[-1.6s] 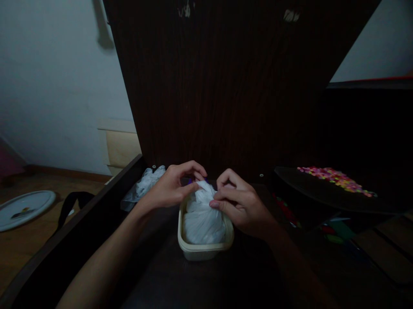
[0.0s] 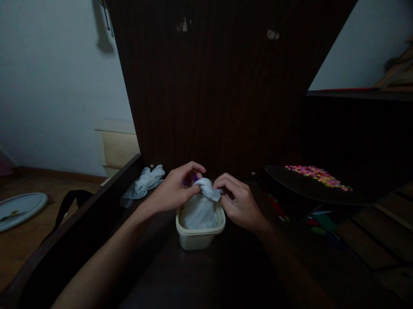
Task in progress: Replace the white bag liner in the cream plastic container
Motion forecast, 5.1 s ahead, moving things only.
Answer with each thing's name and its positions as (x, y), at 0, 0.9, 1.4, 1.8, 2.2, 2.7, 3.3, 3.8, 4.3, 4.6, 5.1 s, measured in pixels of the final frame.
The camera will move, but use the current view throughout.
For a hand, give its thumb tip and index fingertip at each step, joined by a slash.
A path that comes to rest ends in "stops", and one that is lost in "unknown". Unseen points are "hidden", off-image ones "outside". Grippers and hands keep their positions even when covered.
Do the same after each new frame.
white plastic bag liner: (201, 207) (199, 204) (201, 187) (205, 177) (202, 184) (199, 193) (201, 181) (200, 169) (198, 160) (199, 162) (199, 233)
left hand: (202, 186)/(207, 175) (199, 180)/(199, 168) (191, 185)/(195, 173) (202, 185)/(205, 176) (204, 196)/(200, 155) (188, 187)/(193, 161) (180, 161)/(183, 158) (182, 150)/(181, 151) (171, 121)/(163, 115) (148, 133)/(138, 119) (136, 250)/(142, 260)
right hand: (218, 192)/(212, 194) (200, 197)/(203, 193) (232, 159)/(237, 160) (232, 138)/(233, 138) (214, 192)/(210, 186) (207, 194)/(214, 191) (231, 177)/(235, 163) (230, 161)/(239, 144) (246, 136)/(255, 122) (267, 137)/(265, 138) (240, 216)/(244, 216)

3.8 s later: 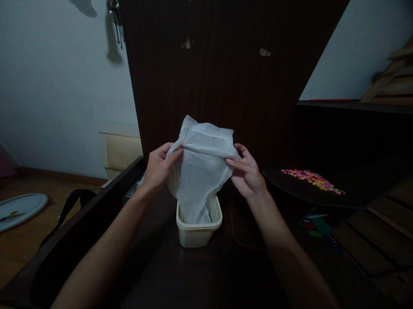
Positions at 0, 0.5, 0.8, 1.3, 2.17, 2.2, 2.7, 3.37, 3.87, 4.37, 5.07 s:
white plastic bag liner: (199, 169) (198, 160) (199, 162) (197, 227) (201, 216) (200, 217) (199, 211) (198, 208) (196, 210) (195, 219) (199, 221)
left hand: (184, 151)/(182, 152) (175, 125)/(168, 120) (155, 135)/(147, 123) (140, 241)/(145, 250) (186, 222)/(194, 220) (182, 217)/(190, 217) unknown
right hand: (227, 161)/(235, 147) (240, 140)/(249, 127) (258, 141)/(257, 141) (236, 213)/(240, 213) (216, 195)/(221, 173) (216, 195)/(222, 174) (219, 184)/(220, 176) (215, 196)/(214, 197) (219, 235)/(223, 241) unknown

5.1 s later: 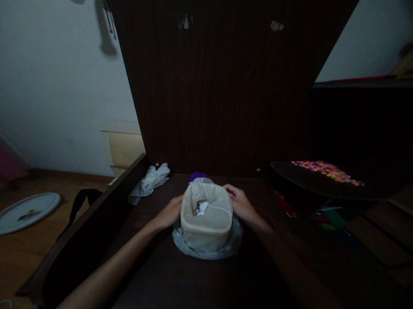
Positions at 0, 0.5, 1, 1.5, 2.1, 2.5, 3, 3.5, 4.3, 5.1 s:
white plastic bag liner: (206, 218) (206, 220) (206, 221) (206, 221) (205, 225) (205, 227) (205, 226) (205, 226) (205, 228) (207, 228)
left hand: (192, 199)/(199, 202) (178, 197)/(178, 196) (184, 205)/(185, 211) (184, 207)/(187, 207) (174, 250)/(177, 259) (183, 199)/(188, 196) (191, 211)/(192, 211) (179, 230)/(182, 233) (178, 228)/(181, 221) (186, 253)/(192, 254)
right hand: (218, 195)/(217, 196) (223, 186)/(217, 181) (207, 190)/(204, 183) (208, 189)/(207, 185) (213, 182)/(211, 180) (206, 184)/(201, 180) (208, 187)/(205, 184) (225, 205)/(220, 201) (229, 231)/(231, 233) (236, 216)/(239, 231)

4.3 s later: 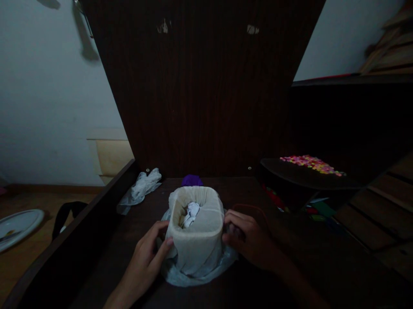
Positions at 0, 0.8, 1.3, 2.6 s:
left hand: (169, 236)/(173, 227) (178, 261)/(185, 262) (177, 197)/(181, 192) (175, 209)/(177, 220)
right hand: (221, 233)/(224, 235) (228, 217)/(231, 232) (209, 187)/(205, 188) (219, 204)/(228, 218)

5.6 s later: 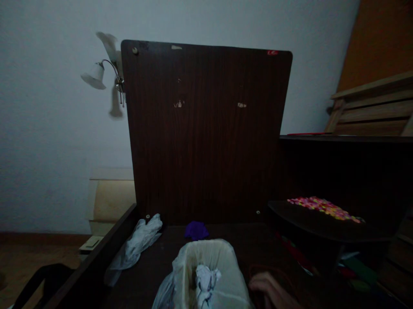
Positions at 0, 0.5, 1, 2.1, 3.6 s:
brown rim ring: (271, 286) (271, 286) (271, 286) (267, 260) (214, 275)

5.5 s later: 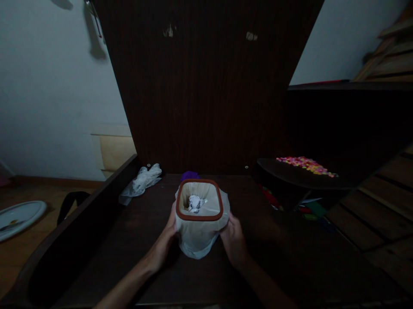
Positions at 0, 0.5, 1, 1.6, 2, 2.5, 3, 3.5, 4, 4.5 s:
white plastic bag liner: (200, 218) (218, 193) (220, 179) (222, 174) stops
cream plastic container: (200, 217) (220, 191) (222, 176) (225, 173) stops
brown rim ring: (199, 199) (222, 175) (224, 163) (227, 160) stops
right hand: (226, 211)/(214, 196) (237, 185)/(224, 181) (232, 174)/(231, 174) (232, 173)/(233, 172) (236, 172)/(231, 174) (239, 175)/(232, 175) unknown

